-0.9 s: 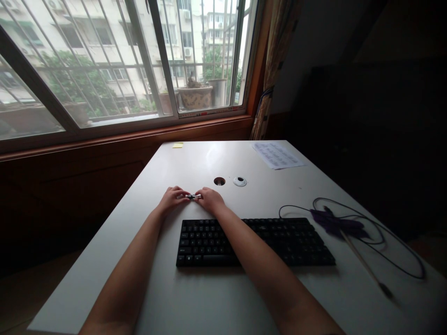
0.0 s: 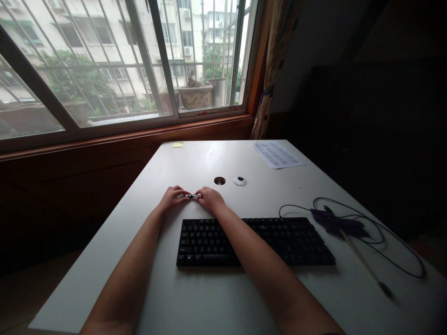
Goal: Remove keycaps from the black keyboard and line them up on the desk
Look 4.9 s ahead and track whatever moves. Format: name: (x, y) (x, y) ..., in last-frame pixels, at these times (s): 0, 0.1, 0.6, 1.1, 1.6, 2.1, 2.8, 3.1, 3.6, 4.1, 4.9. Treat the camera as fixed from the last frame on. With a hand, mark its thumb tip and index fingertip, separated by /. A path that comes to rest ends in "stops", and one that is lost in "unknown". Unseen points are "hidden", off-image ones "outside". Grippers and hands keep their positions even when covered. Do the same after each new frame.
wire keycap puller: hidden (198, 196) (204, 187) (220, 208) (208, 215) (215, 212) (211, 212) (212, 213) (209, 214) (210, 212) (215, 215)
black keycap: hidden hidden hidden hidden hidden (204, 221) (201, 221) (201, 217) (199, 215) stops
left hand: (189, 198)/(190, 194) (189, 199)/(190, 194) (188, 197)/(189, 192) (180, 198)/(184, 200) (190, 213)/(191, 217) (192, 218)/(191, 221) (193, 218)/(194, 219) (198, 221)/(200, 214) (200, 219)/(200, 214) (196, 213)/(196, 210) (196, 216)/(194, 213)
right hand: (195, 198)/(196, 195) (195, 199)/(196, 195) (199, 185)/(199, 190) (221, 198)/(217, 207) (206, 212)/(205, 214) (216, 204)/(214, 211) (211, 208)/(209, 214) (212, 208)/(208, 212) (210, 209)/(206, 213) (214, 206)/(208, 210) (211, 212)/(208, 211)

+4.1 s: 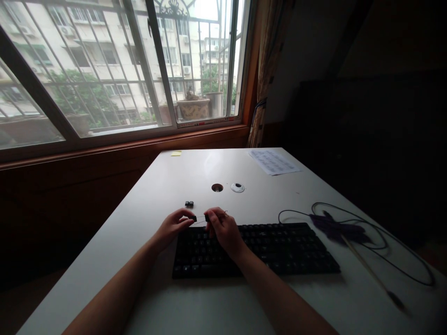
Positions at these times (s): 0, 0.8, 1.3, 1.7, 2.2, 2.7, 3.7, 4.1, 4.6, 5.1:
wire keycap puller: (207, 218) (213, 222) (210, 227) (210, 225) (207, 203) stops
black keycap: (194, 219) (194, 221) (196, 224) (200, 221) (201, 203) (197, 204) stops
right hand: (211, 212)/(206, 216) (209, 217)/(205, 217) (199, 229)/(197, 222) (203, 225)/(200, 219) (204, 205)/(202, 202) stops

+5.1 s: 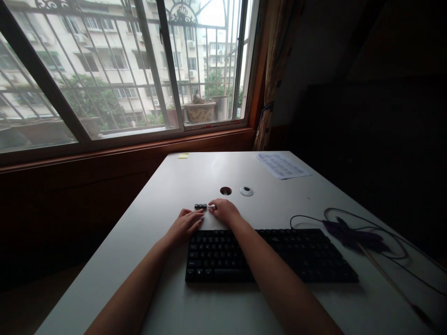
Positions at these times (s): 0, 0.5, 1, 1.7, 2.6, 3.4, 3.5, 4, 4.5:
left hand: (201, 222)/(206, 217) (201, 222)/(206, 216) (199, 221)/(203, 216) (197, 219)/(201, 216) (195, 217)/(198, 216) (194, 219)/(196, 212) stops

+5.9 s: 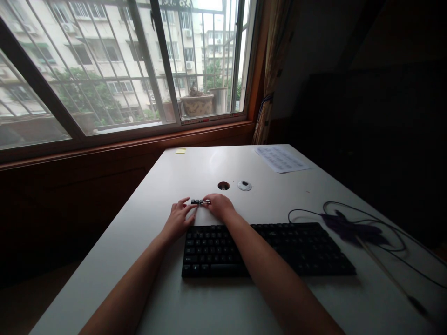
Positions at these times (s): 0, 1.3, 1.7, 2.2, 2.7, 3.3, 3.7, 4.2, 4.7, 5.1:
wire keycap puller: (207, 202) (207, 202) (207, 202) (207, 202) (207, 202) (207, 202) (207, 202) (208, 202) (214, 189) (221, 206)
left hand: (193, 215)/(198, 207) (194, 216)/(198, 207) (193, 216)/(198, 207) (193, 216)/(198, 208) (194, 216)/(198, 208) (194, 215)/(198, 208) (194, 216)/(198, 209) (194, 216)/(198, 209) (193, 215)/(197, 209) (194, 216)/(198, 216)
right hand: (205, 203)/(203, 201) (204, 203)/(203, 201) (205, 203)/(203, 201) (204, 204)/(203, 201) (204, 204)/(203, 201) (204, 204)/(203, 200) (204, 204)/(203, 200) (204, 204)/(203, 199) (210, 184)/(208, 188) (220, 194)/(218, 205)

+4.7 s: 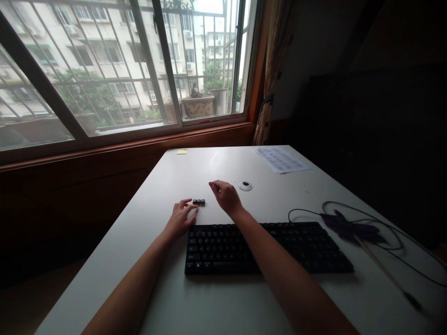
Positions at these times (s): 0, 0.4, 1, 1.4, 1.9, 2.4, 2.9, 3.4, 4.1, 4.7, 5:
wire keycap puller: (216, 189) (222, 206) (220, 215) (223, 216) (224, 212) (221, 213) (221, 214) (230, 210) (227, 225) (223, 221) (221, 223)
black keycap: hidden hidden (213, 227) (214, 226) (211, 220) (206, 218) (204, 219) (200, 218) (202, 219) (206, 220) (208, 221)
left hand: (195, 215)/(199, 209) (196, 215)/(200, 215) (201, 223)/(205, 225) (201, 224)/(205, 225) (204, 223)/(208, 218) (205, 223)/(208, 216) (204, 224)/(207, 220) (200, 222)/(202, 221) (200, 225)/(205, 221) (205, 224)/(210, 220) (207, 225)/(211, 219)
right hand: (211, 184)/(210, 188) (221, 194)/(219, 204) (216, 210)/(219, 219) (223, 205)/(224, 217) (227, 202)/(225, 212) (223, 206)/(221, 211) (224, 205)/(220, 212) (236, 201)/(230, 209) (222, 231)/(219, 225) (217, 223)/(213, 218) (214, 225)/(209, 219)

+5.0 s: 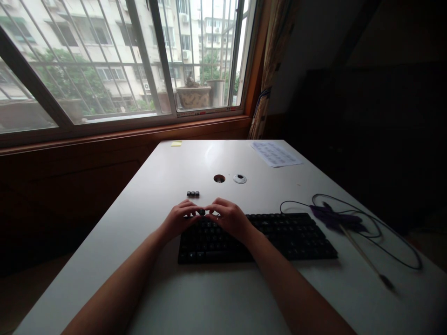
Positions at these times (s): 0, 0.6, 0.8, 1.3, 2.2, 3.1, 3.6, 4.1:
wire keycap puller: (215, 214) (215, 214) (216, 213) (215, 214) (209, 192) stops
black keycap: (203, 212) (204, 212) (202, 211) (203, 212) (204, 195) stops
left hand: (201, 216)/(206, 210) (201, 214)/(206, 209) (201, 215)/(203, 209) (203, 217)/(201, 211) (187, 200)/(189, 202) stops
right hand: (208, 216)/(203, 210) (210, 213)/(203, 210) (209, 213)/(204, 209) (209, 216)/(204, 210) (206, 195)/(205, 194) (205, 195)/(203, 192) stops

